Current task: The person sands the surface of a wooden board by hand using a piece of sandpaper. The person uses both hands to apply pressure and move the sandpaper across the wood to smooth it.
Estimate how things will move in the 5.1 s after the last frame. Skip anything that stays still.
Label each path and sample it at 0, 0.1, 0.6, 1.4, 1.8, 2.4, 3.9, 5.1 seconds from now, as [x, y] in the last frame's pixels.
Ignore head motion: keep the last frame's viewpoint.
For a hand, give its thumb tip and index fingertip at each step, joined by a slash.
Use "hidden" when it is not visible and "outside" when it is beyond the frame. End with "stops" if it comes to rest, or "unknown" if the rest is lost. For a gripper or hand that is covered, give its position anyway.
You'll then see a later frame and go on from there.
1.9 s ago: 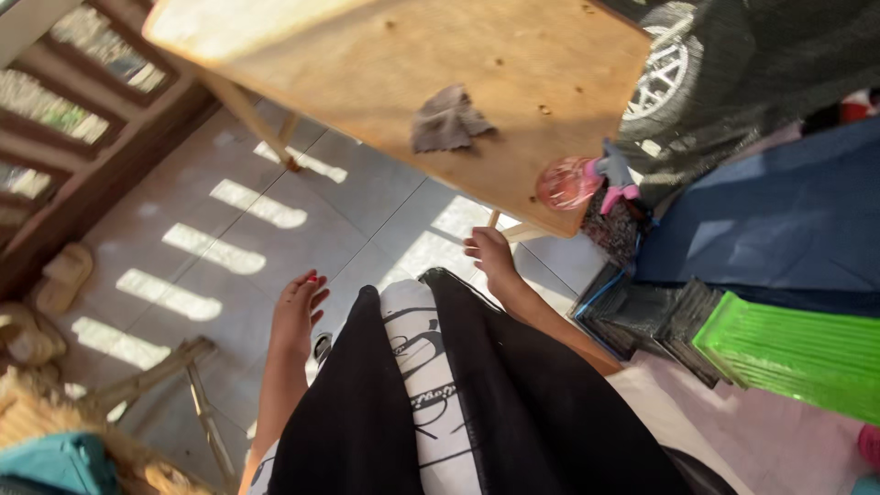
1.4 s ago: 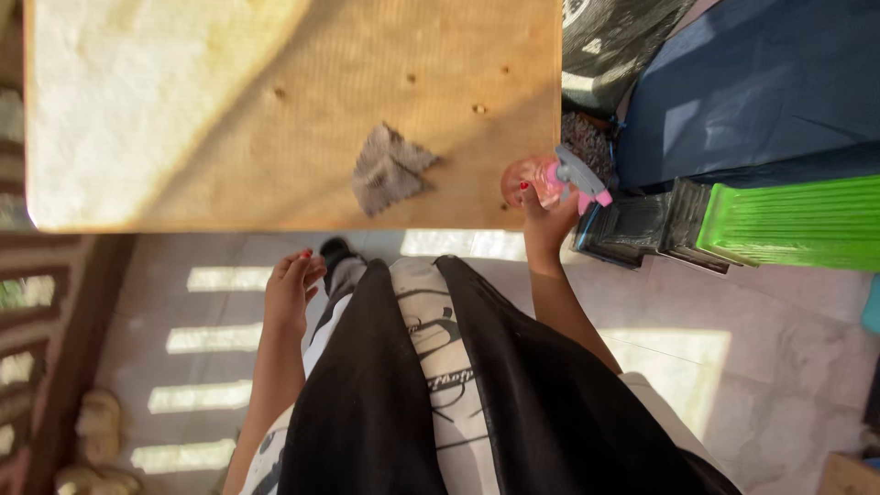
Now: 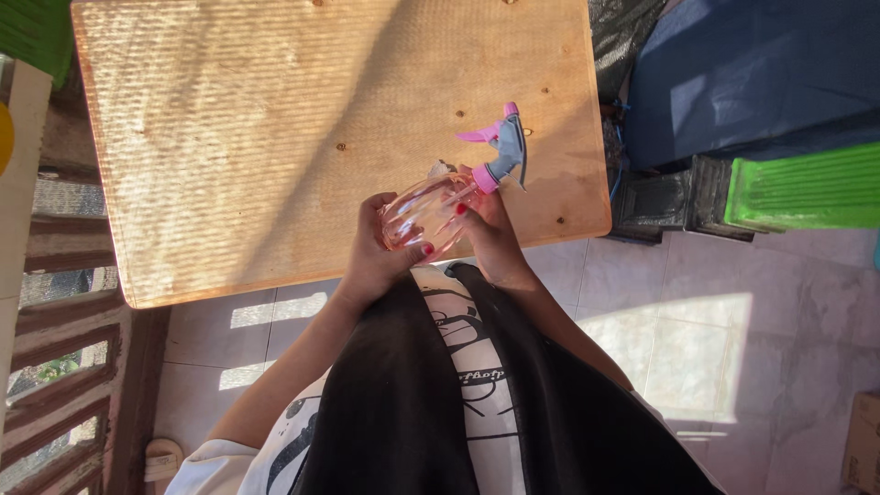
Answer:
pink spray bottle: [445, 203] [465, 204] [583, 232] [577, 265] [568, 272] [569, 278] [600, 279] [366, 258]
gray sanding cloth: [440, 170] [440, 170] [440, 170] [401, 218] [375, 223] [385, 229] [419, 236] [180, 241]
left hand: [427, 246]/[397, 198] [445, 252]/[413, 200] [536, 259]/[526, 217] [397, 223]/[395, 223] [366, 236]/[364, 237] [378, 244]/[377, 245] [417, 251]/[416, 252] [154, 258]/[155, 260]
right hand: [455, 204]/[460, 166] [494, 195]/[499, 148] [594, 209]/[607, 157] [558, 249]/[567, 199] [547, 258]/[543, 230] [548, 266]/[546, 237] [571, 259]/[567, 244] [369, 255]/[363, 243]

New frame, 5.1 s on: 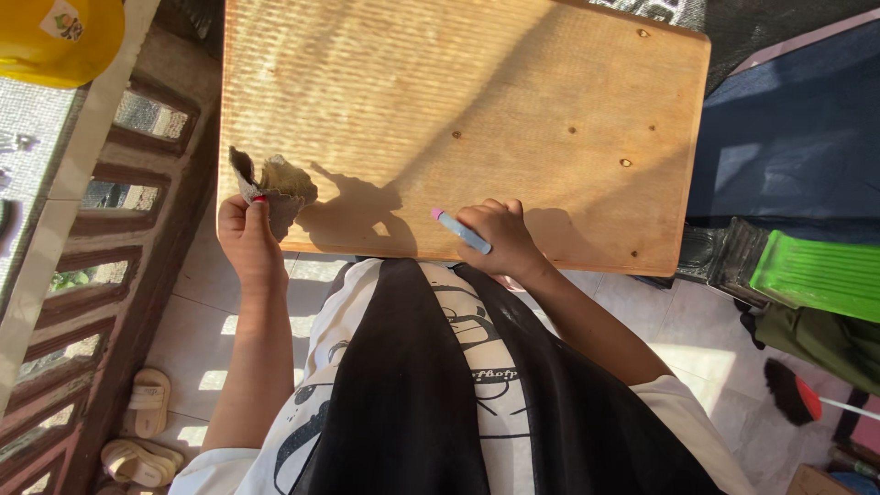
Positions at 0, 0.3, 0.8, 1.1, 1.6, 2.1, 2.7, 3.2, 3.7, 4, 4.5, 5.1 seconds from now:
pink spray bottle: [481, 252] [499, 258] [671, 254] [547, 209] [534, 244] [633, 260] [524, 277] [272, 360] [179, 318] [21, 196] outside outside
gray sanding cloth: [275, 187] [273, 189] [325, 190] [310, 221] [272, 242] [405, 175] [318, 334] [141, 484] outside outside outside outside
left hand: [259, 200]/[259, 202] [258, 200]/[258, 200] [307, 198]/[309, 199] [296, 236]/[297, 235] [261, 256]/[259, 252] [382, 175]/[384, 178] [300, 327]/[307, 325] [138, 487]/[141, 480] outside outside outside outside
right hand: [467, 247]/[462, 233] [482, 253]/[476, 237] [669, 217]/[677, 211] [520, 190]/[520, 170] [518, 236]/[506, 205] [645, 244]/[664, 225] [527, 269]/[520, 236] [250, 362]/[224, 331] [112, 324]/[147, 300] outside outside [66, 151]/[87, 123]

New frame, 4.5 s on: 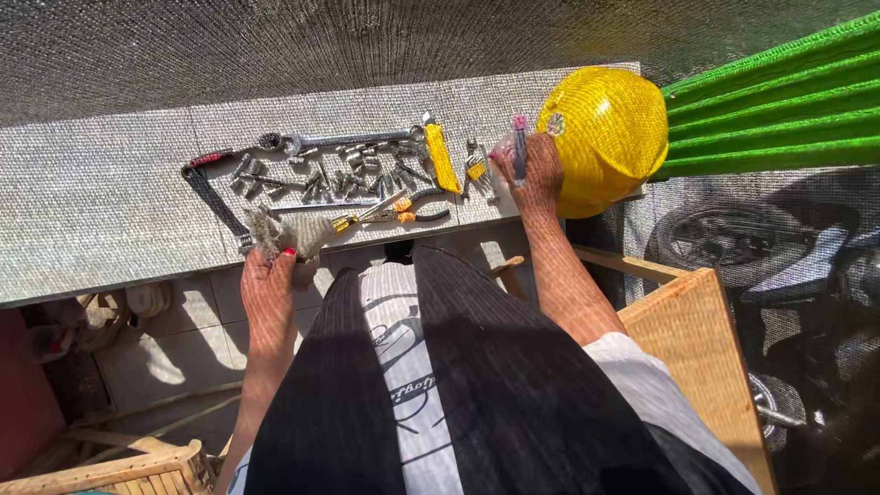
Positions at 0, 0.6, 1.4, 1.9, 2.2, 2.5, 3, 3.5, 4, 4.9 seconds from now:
gray sanding cloth: [290, 235] [300, 246] [451, 421] outside outside [628, 493] [648, 487] outside outside outside
left hand: [286, 253]/[287, 246] [293, 262]/[308, 248] [430, 404]/[442, 403] [546, 438]/[550, 424] [538, 447]/[560, 422] [537, 423]/[557, 392] [543, 418]/[559, 356] [543, 420]/[558, 353] [547, 424]/[560, 357] [587, 470]/[598, 420]
right hand: [488, 149]/[513, 135] [498, 229]/[520, 226] [486, 431]/[490, 404] outside outside [611, 488]/[636, 485] [621, 465]/[651, 484] [642, 465]/[670, 494] [632, 483]/[654, 493] outside

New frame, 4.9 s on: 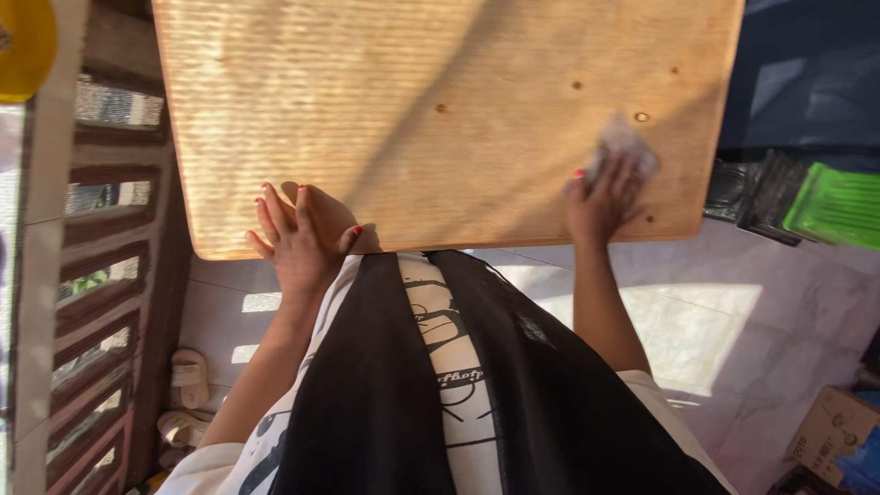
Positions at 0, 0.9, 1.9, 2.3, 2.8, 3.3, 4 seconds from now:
gray sanding cloth: [620, 148] [601, 176] [621, 123] outside [618, 9] [663, 118] [621, 183]
left hand: [363, 228]/[302, 184] [455, 205]/[414, 149] [509, 180]/[456, 144] [520, 220]/[453, 213] [505, 232]/[456, 212] [478, 272]/[445, 238] [463, 293]/[444, 246]
right hand: [576, 171]/[617, 151] [567, 191]/[596, 171] [588, 153]/[621, 103] [619, 24]/outside [559, 63]/outside [621, 132]/[654, 103] [584, 200]/[603, 174]

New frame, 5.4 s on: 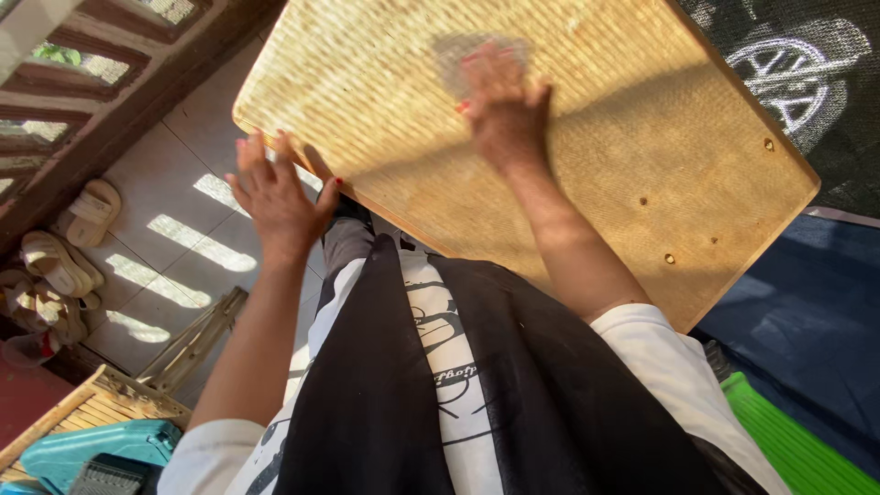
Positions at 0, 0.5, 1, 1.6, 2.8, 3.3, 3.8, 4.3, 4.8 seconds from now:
gray sanding cloth: [478, 66] [457, 48] [420, 58] [372, 34] [592, 261] [678, 314] [673, 304] [635, 284] [598, 304]
wooden folding table: [529, 131] [529, 131] [529, 131] [529, 131] [548, 130] [527, 144] [517, 140] [455, 125] [429, 135]
left hand: [338, 184]/[283, 137] [328, 166]/[278, 59] [311, 165]/[276, 58] [246, 165]/[188, 89] [303, 53]/[273, 69] [291, 92]/[260, 111] [283, 99]/[251, 117] [181, 107]/[148, 123] [140, 111]/[110, 127]
right hand: [471, 93]/[478, 61] [441, 80]/[459, 45] [418, 87]/[417, 63] [336, 77]/[358, 24] [615, 263]/[615, 262] [721, 289]/[711, 305] [703, 266]/[702, 289] [662, 245]/[667, 267] [622, 259]/[629, 278]

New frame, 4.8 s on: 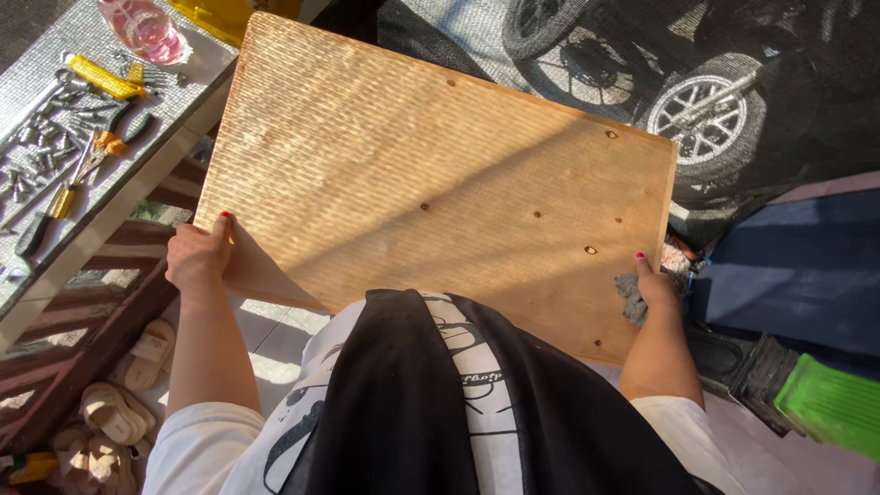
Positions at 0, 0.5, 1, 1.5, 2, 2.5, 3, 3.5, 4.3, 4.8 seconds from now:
gray sanding cloth: [631, 297] [653, 246] [671, 224] [684, 194] [676, 195] [656, 181] [636, 167] [510, 163] [509, 180] [658, 169]
wooden folding table: [441, 198] [463, 167] [479, 133] [495, 109] [482, 120] [459, 129] [467, 131] [472, 125] [471, 124] [461, 137]
left hand: [227, 217]/[201, 238] [251, 196]/[226, 220] [277, 146]/[253, 174] [304, 132]/[278, 156] [293, 160]/[268, 184] [269, 199]/[244, 226] [278, 208]/[250, 230] [283, 213]/[245, 221] [285, 214]/[245, 220] [273, 209]/[236, 219]
right hand: [634, 248]/[648, 268] [663, 205]/[677, 231] [679, 183]/[695, 205] [692, 154]/[706, 175] [681, 149]/[697, 171] [661, 140]/[679, 158] [655, 135]/[676, 138] [520, 142]/[521, 148] [525, 165]/[522, 156] [689, 172]/[686, 171]

